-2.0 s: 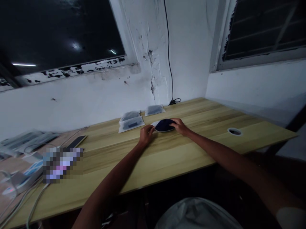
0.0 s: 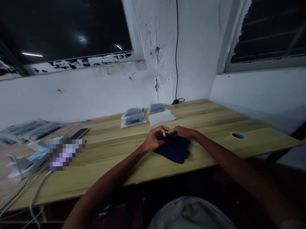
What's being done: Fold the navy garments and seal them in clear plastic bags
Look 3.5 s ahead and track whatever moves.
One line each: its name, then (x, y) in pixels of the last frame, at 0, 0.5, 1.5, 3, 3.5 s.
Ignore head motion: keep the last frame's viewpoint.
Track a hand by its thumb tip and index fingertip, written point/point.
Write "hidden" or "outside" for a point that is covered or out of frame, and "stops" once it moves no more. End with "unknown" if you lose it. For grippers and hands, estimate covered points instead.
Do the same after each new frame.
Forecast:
navy garment: (174, 148) (175, 137) (170, 128) (171, 141) (171, 139)
left hand: (170, 141)/(164, 137) (167, 152)/(175, 137) (151, 135)/(151, 132) unknown
right hand: (172, 139)/(169, 140) (172, 129)/(171, 119) (196, 129)/(188, 126) (184, 118)/(184, 115) (170, 135)/(167, 128)

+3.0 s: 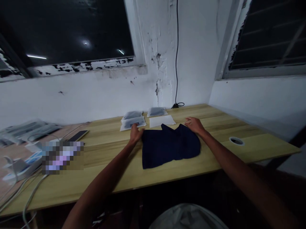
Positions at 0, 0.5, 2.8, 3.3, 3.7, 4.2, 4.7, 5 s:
navy garment: (171, 145) (170, 143) (176, 154) (170, 162) (174, 159) (183, 155) (171, 134) (165, 150)
clear plastic bag: (162, 121) (162, 121) (162, 121) (162, 121) (162, 121) (162, 121) (162, 122) (164, 130)
right hand: (184, 123)/(184, 119) (170, 139)/(166, 132) (201, 139)/(202, 139) (178, 139)/(175, 135) (181, 166)/(173, 145) (180, 153)/(175, 141) (179, 136)/(169, 131) (170, 151)/(158, 146)

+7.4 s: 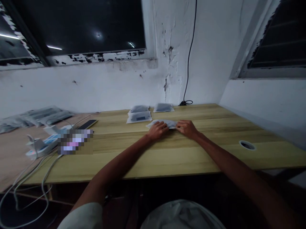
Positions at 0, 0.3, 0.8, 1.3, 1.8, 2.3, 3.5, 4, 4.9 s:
navy garment: (165, 124) (169, 122) (170, 121) (172, 124) (171, 122) (168, 129) (170, 132) (172, 132) (175, 136)
clear plastic bag: (164, 124) (169, 122) (170, 121) (172, 123) (171, 121) (170, 127) (176, 116) stops
left hand: (166, 130)/(167, 129) (157, 127)/(156, 122) (159, 129)/(158, 130) (168, 134)/(167, 135) (161, 126)/(157, 127) (164, 131)/(166, 125) (162, 125)/(160, 131) (164, 129)/(164, 130) (166, 134)/(168, 131)
right hand: (176, 127)/(177, 129) (184, 125)/(183, 122) (183, 123)/(182, 120) (173, 131)/(173, 132) (185, 123)/(185, 123) (176, 130)/(176, 131) (186, 118)/(184, 111) unknown

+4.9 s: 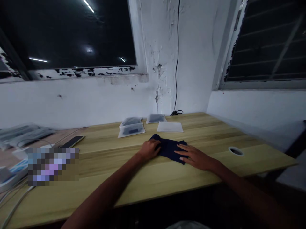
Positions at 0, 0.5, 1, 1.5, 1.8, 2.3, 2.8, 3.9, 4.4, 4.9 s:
navy garment: (170, 149) (168, 149) (168, 146) (172, 146) (174, 150) (181, 162) (179, 156) (166, 144) (169, 144) (170, 143)
left hand: (161, 148)/(162, 144) (141, 138)/(144, 137) (148, 141)/(147, 140) (158, 149)/(160, 147) (166, 184)/(173, 176) (175, 166)/(175, 156) (167, 157)/(170, 154) (143, 152)/(151, 145) (148, 142)/(147, 142) (148, 148)/(142, 150)
right hand: (182, 160)/(175, 152) (190, 155)/(187, 156) (185, 134)/(183, 135) (186, 134)/(187, 135) (192, 137)/(190, 137) (196, 160)/(196, 162) (181, 148)/(179, 139) (183, 146)/(181, 144) (187, 138)/(187, 139) (188, 139)/(191, 140)

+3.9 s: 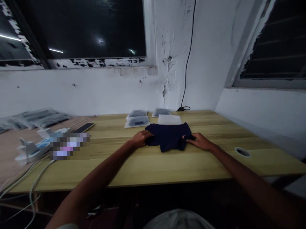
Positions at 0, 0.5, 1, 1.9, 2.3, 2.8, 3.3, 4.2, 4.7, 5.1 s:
navy garment: (169, 137) (173, 137) (174, 137) (171, 138) (169, 134) (171, 138) (173, 136) (171, 135) (178, 134) (176, 133)
left hand: (147, 142)/(154, 136) (152, 133)/(151, 134) (152, 139)/(146, 140) (177, 157)/(179, 149) (166, 145)/(167, 143) (161, 142)/(166, 135) (148, 135)/(152, 137) (145, 125)/(144, 127) (169, 135)/(167, 126) (169, 147)/(170, 139)
right hand: (186, 141)/(184, 139) (191, 133)/(191, 135) (192, 135)/(195, 136) (162, 134)/(166, 135) (167, 142)/(164, 138) (170, 143)/(170, 138) unknown

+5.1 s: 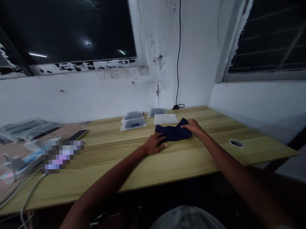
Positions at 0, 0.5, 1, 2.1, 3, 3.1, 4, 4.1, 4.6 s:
navy garment: (173, 132) (171, 141) (171, 140) (172, 124) (166, 135) (166, 134) (164, 132) (164, 133) (157, 134)
clear plastic bag: (165, 119) (165, 119) (165, 119) (158, 129) (166, 128) (166, 128) (162, 129) (161, 130) (157, 132)
left hand: (167, 146)/(168, 138) (170, 153)/(173, 142) (162, 143)/(163, 138) (158, 137)/(157, 139) (160, 141)/(169, 132) (161, 140)/(168, 132) (155, 139)/(162, 133) (159, 139)/(164, 133) (169, 143)/(168, 142)
right hand: (180, 127)/(181, 124) (167, 136)/(162, 133) (181, 149)/(167, 131) (176, 130)/(174, 122) (167, 136)/(162, 136) (164, 138)/(159, 135) (176, 135)/(173, 131) (176, 136)/(171, 133) (167, 141)/(168, 143)

